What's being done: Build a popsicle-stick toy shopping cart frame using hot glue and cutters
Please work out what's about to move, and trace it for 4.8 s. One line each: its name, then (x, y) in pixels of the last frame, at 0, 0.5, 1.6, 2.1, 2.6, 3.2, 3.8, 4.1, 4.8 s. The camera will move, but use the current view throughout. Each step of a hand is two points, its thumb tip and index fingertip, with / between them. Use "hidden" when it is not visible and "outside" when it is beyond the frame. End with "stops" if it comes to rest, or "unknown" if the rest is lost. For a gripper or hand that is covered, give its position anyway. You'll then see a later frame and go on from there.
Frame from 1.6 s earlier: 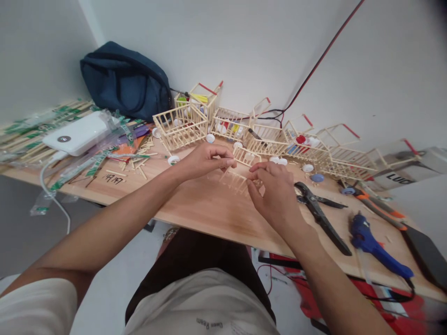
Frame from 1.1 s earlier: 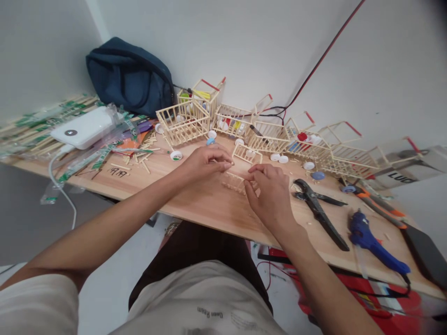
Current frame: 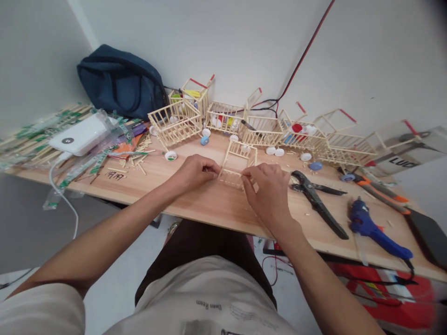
left hand: (218, 176)/(220, 177) (219, 181)/(217, 178) (207, 180)/(218, 176) (209, 177)/(218, 181) (212, 177)/(220, 181) (212, 176)/(216, 179) (214, 174)/(216, 179) (217, 175)/(218, 179) (220, 175)/(220, 178)
right hand: (245, 177)/(243, 178) (243, 177)/(242, 181) (229, 180)/(236, 175) (229, 177)/(238, 181) (228, 178)/(238, 185) (228, 178)/(236, 182) (228, 177)/(234, 181) (227, 176)/(231, 179) (230, 174)/(231, 178)

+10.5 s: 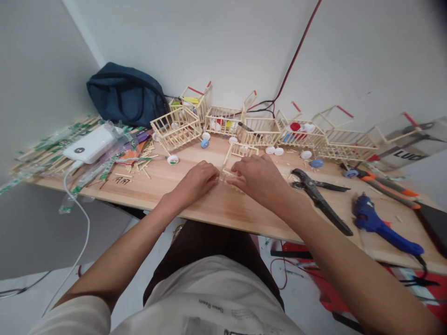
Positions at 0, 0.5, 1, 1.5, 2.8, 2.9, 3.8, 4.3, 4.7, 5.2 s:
small slatted wooden stick panel: (228, 178) (237, 181) (237, 181) (237, 181) (243, 184) (243, 184) (242, 184) (242, 184) (243, 183) (238, 186)
left hand: (215, 178)/(215, 182) (210, 179)/(209, 175) (237, 183)/(245, 176) (228, 174)/(237, 170) (243, 184)/(245, 185) (243, 184)/(242, 185) (240, 178)/(238, 181) (240, 180)/(239, 182) (237, 187)/(242, 190) (234, 191)/(239, 188)
right hand: (230, 178)/(236, 174) (280, 169)/(276, 174) (275, 185)/(267, 174) (274, 188)/(265, 172) (253, 179)/(248, 176) (253, 179)/(248, 178) (258, 177)/(256, 182) (258, 178)/(253, 180) (260, 178)/(254, 180) (257, 184)/(257, 174)

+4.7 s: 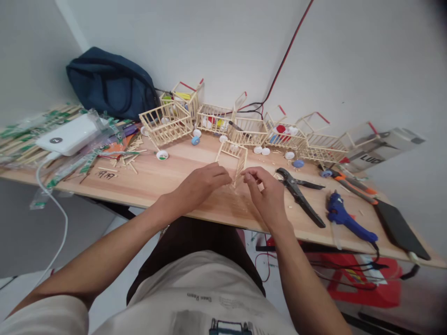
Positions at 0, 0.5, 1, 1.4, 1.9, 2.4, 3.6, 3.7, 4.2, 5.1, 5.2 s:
small slatted wooden stick panel: (231, 180) (226, 182) (225, 182) (225, 183) (221, 178) (230, 189) (272, 187) (272, 189) (271, 188) (277, 202) (275, 202)
left hand: (226, 183)/(231, 186) (223, 187)/(227, 184) (222, 185)/(226, 184) (222, 186)/(225, 186) (211, 166)/(220, 165) (213, 163)/(213, 166) (261, 189)/(258, 191) (261, 189)/(258, 192) (263, 190)/(256, 193) (276, 202)/(259, 201) (277, 202)/(258, 200)
right hand: (247, 175)/(242, 177) (245, 180)/(245, 171) (227, 181)/(228, 178) (223, 183)/(225, 185) (230, 186)/(228, 187) (240, 193)/(240, 195) (309, 197)/(303, 187) (331, 203)/(331, 192) (360, 214)/(356, 206) (286, 203)/(286, 219) (282, 204)/(283, 220)

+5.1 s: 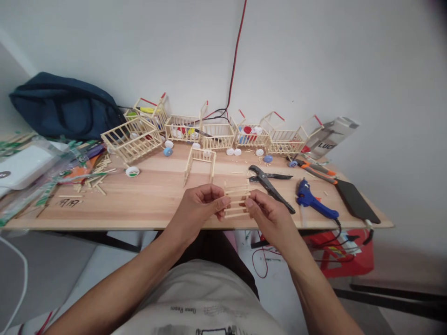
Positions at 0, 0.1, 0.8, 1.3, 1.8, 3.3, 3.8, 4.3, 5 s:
small slatted wooden stick panel: (236, 200) (235, 200) (230, 203) (231, 206) (237, 206) (231, 203) stops
blue hot glue gun: (312, 199) (312, 199) (306, 196) (317, 194) (314, 198) (287, 195) (288, 195) stops
left hand: (235, 200)/(224, 202) (236, 200)/(224, 201) (226, 199)/(220, 198) (225, 203)/(219, 203) (229, 205)/(228, 204) (221, 204)/(224, 204) stops
right hand: (247, 199)/(251, 214) (244, 200)/(250, 215) (313, 206)/(308, 193) (315, 200)/(321, 187) (309, 205)/(286, 217) (283, 205)/(289, 230) (283, 206)/(290, 231) (285, 207)/(288, 231) (289, 205)/(280, 226)

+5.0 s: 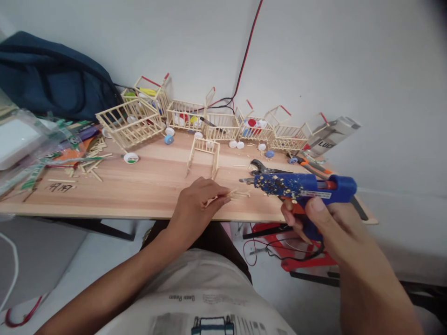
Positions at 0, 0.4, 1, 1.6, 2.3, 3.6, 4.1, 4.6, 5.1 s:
small slatted wooden stick panel: (235, 197) (234, 198) (232, 197) (233, 195) (232, 194) (231, 194) (231, 195) (226, 190) (224, 189)
blue hot glue gun: (307, 189) (313, 192) (321, 195) (315, 195) (315, 195) (317, 193) (344, 191) (322, 168) (309, 187)
left hand: (227, 197)/(232, 196) (225, 196)/(229, 196) (223, 194)/(222, 191) (222, 192)/(222, 187) (222, 192)/(222, 186) (221, 192)/(220, 187) (221, 193)/(220, 190) (217, 188)/(215, 184) (216, 188)/(214, 184)

